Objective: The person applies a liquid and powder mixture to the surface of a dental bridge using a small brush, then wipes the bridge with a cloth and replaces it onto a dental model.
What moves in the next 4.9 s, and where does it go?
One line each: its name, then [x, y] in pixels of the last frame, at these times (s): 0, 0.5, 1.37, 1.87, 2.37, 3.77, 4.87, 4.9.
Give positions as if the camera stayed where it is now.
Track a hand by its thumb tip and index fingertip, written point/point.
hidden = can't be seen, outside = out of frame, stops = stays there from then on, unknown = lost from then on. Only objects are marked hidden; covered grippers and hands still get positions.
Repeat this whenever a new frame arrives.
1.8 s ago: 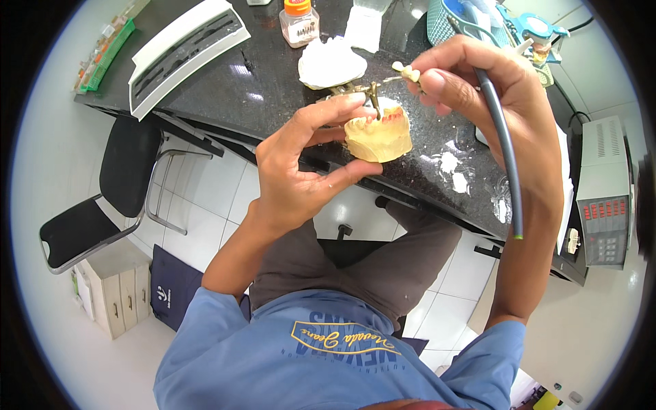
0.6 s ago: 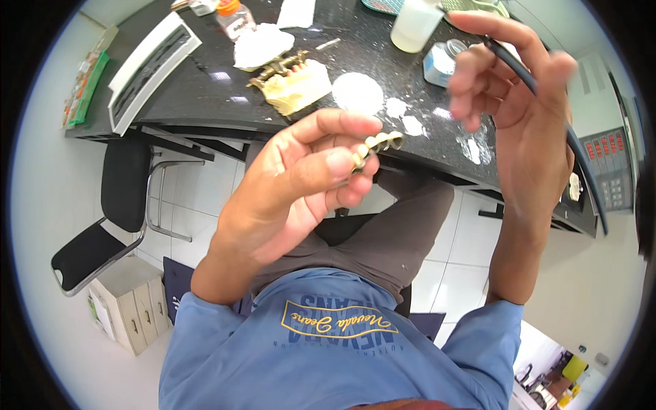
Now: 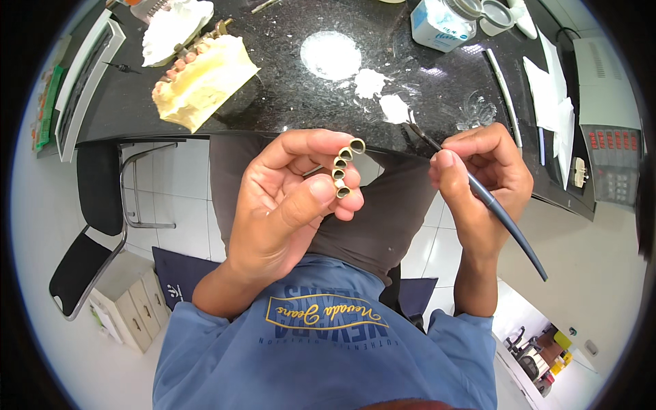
dental bridge: [343, 166] [332, 158] [344, 150] [346, 148] hidden hidden [362, 163] [361, 161]
small dark-handled brush: [484, 195] [481, 189] [427, 211] [424, 210] [429, 209] [432, 209] [566, 194] [560, 166]
left hand: [327, 186]/[344, 129] [334, 173]/[316, 110] [338, 165]/[321, 109] [342, 165]/[324, 108] unknown
right hand: [437, 153]/[449, 152] [437, 147]/[446, 147] [390, 198]/[401, 178] [389, 192]/[394, 176] [390, 198]/[402, 179] [394, 197]/[398, 179] [566, 133]/[570, 124] [553, 119]/[559, 113]

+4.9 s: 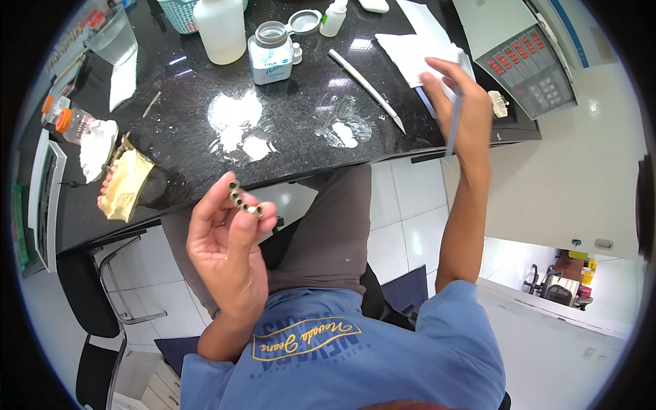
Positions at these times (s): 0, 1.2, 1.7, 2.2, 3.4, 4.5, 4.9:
dental bridge: [242, 201] [301, 205] [303, 207] [296, 198] [70, 170] [119, 162] [121, 166]
small dark-handled brush: [455, 113] [429, 254] [416, 270] [402, 260] [484, 132] [191, 117] [191, 115]
folded white tissue: [412, 56] [320, 167] [320, 177] [316, 174] [376, 53] stops
left hand: [245, 212]/[224, 170] [303, 234]/[278, 160] [306, 235]/[284, 170] [300, 227]/[280, 166] [70, 191]/[68, 142] [105, 184]/[102, 131] [106, 182]/[103, 132]
right hand: [424, 75]/[434, 66] [348, 209]/[340, 197] [335, 232]/[327, 220] [327, 224]/[320, 218] [461, 29]/[454, 3] [125, 146]/[128, 143] [124, 151]/[128, 147]

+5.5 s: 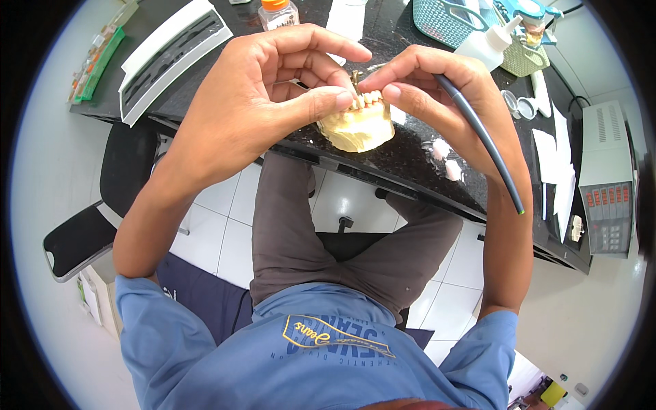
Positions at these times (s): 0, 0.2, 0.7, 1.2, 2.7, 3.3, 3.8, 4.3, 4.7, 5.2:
dental bridge: [367, 99] [366, 101] [358, 103] [358, 104] [359, 104] [352, 105] [353, 102] [357, 101] stops
small dark-handled brush: [476, 128] [475, 128] [456, 149] [445, 151] [441, 150] [437, 146] [435, 147] [430, 150] stops
left hand: [352, 102]/[362, 57] [350, 101]/[360, 60] [348, 152]/[340, 86] [352, 160]/[344, 89] [353, 157]/[346, 96] [354, 150]/[344, 96] [359, 146]/[343, 84] [350, 145]/[349, 96] stops
right hand: [386, 90]/[377, 90] [390, 88]/[379, 86] [382, 150]/[379, 80] [379, 149]/[373, 85] [382, 149]/[375, 92] [381, 147]/[373, 97] [374, 150]/[373, 83] [366, 149]/[373, 87] [369, 145]/[374, 87] [368, 142]/[374, 86]

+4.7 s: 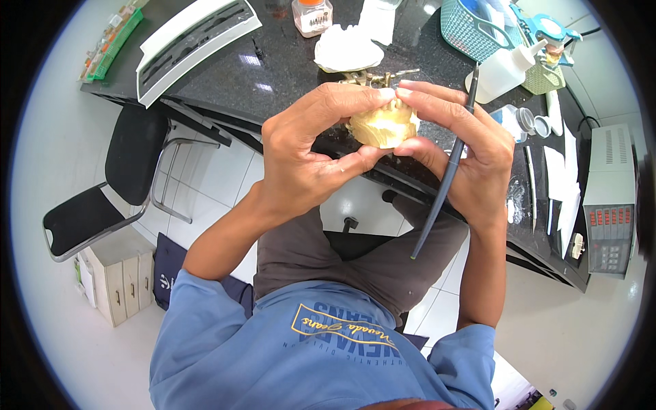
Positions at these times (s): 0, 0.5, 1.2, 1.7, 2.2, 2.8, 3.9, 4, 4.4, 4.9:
small dark-handled brush: [455, 159] [454, 160] [446, 164] [507, 168] [489, 153] stops
left hand: [375, 146]/[380, 97] [374, 144]/[381, 96] [371, 150]/[373, 89] [371, 120]/[363, 79] [371, 96]/[378, 96] stops
right hand: [397, 148]/[408, 93] [396, 145]/[408, 92] [396, 147]/[409, 90] [457, 95]/[455, 88] [415, 99]/[407, 93] [410, 99]/[402, 96] [412, 100]/[401, 86] [411, 100]/[400, 91] stops

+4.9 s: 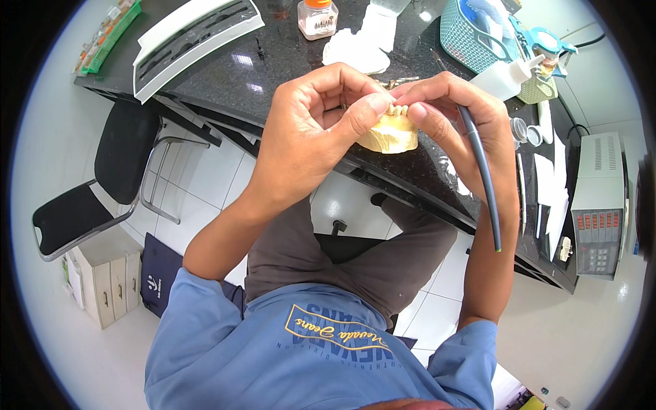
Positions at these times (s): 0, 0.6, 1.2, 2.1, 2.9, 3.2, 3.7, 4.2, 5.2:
dental bridge: [397, 110] [396, 107] [463, 119] [433, 128] stops
small dark-handled brush: [482, 160] [480, 158] [497, 192] [498, 261] [546, 258] [550, 276] [550, 285] [561, 284] [560, 277]
loose white tissue sheet: [557, 220] [557, 220] [557, 220] [557, 220] [562, 215] [566, 228] [566, 237] [567, 250] [563, 245]
left hand: [381, 102]/[383, 104] [377, 99]/[382, 101] [268, 90]/[278, 68] [291, 214]/[316, 194] [549, 240]/[557, 232] [548, 246]/[549, 240] [552, 250]/[546, 246] [565, 252]/[584, 245] [559, 248]/[560, 244]
right hand: [411, 105]/[405, 100] [410, 104]/[406, 98] [477, 128]/[478, 123] [514, 226]/[522, 223] [550, 236]/[553, 235] [550, 246]/[551, 246] [549, 257]/[550, 256] [563, 250]/[563, 249] [564, 246]/[561, 245]

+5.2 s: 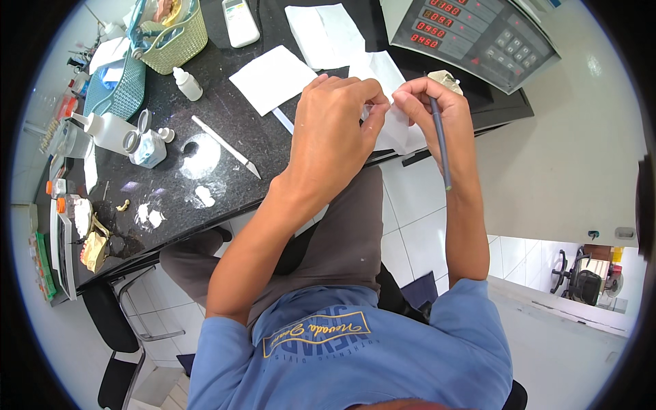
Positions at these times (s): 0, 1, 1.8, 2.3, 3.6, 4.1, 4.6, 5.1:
small dark-handled brush: [441, 135] [463, 120] [314, 276] [109, 285] [83, 264] [84, 258] [77, 228] [82, 234]
loose white tissue sheet: [392, 97] [399, 100] [230, 239] hidden hidden hidden hidden hidden
small scrap of white tissue: hidden [420, 90] [221, 203] [108, 260] [82, 263] [84, 256] [76, 234] [78, 237]
left hand: [380, 110]/[375, 104] [384, 107]/[381, 103] [222, 235]/[204, 209] [118, 262]/[113, 260] [83, 266]/[81, 258] [88, 257]/[90, 260] [81, 248]/[79, 253] [74, 252]/[71, 249]
right hand: [395, 97]/[395, 97] [428, 81]/[424, 69] [234, 191]/[227, 165] [102, 255]/[89, 246] [75, 259]/[70, 247] [81, 258]/[71, 247] [67, 234]/[69, 220] [69, 235]/[70, 222]

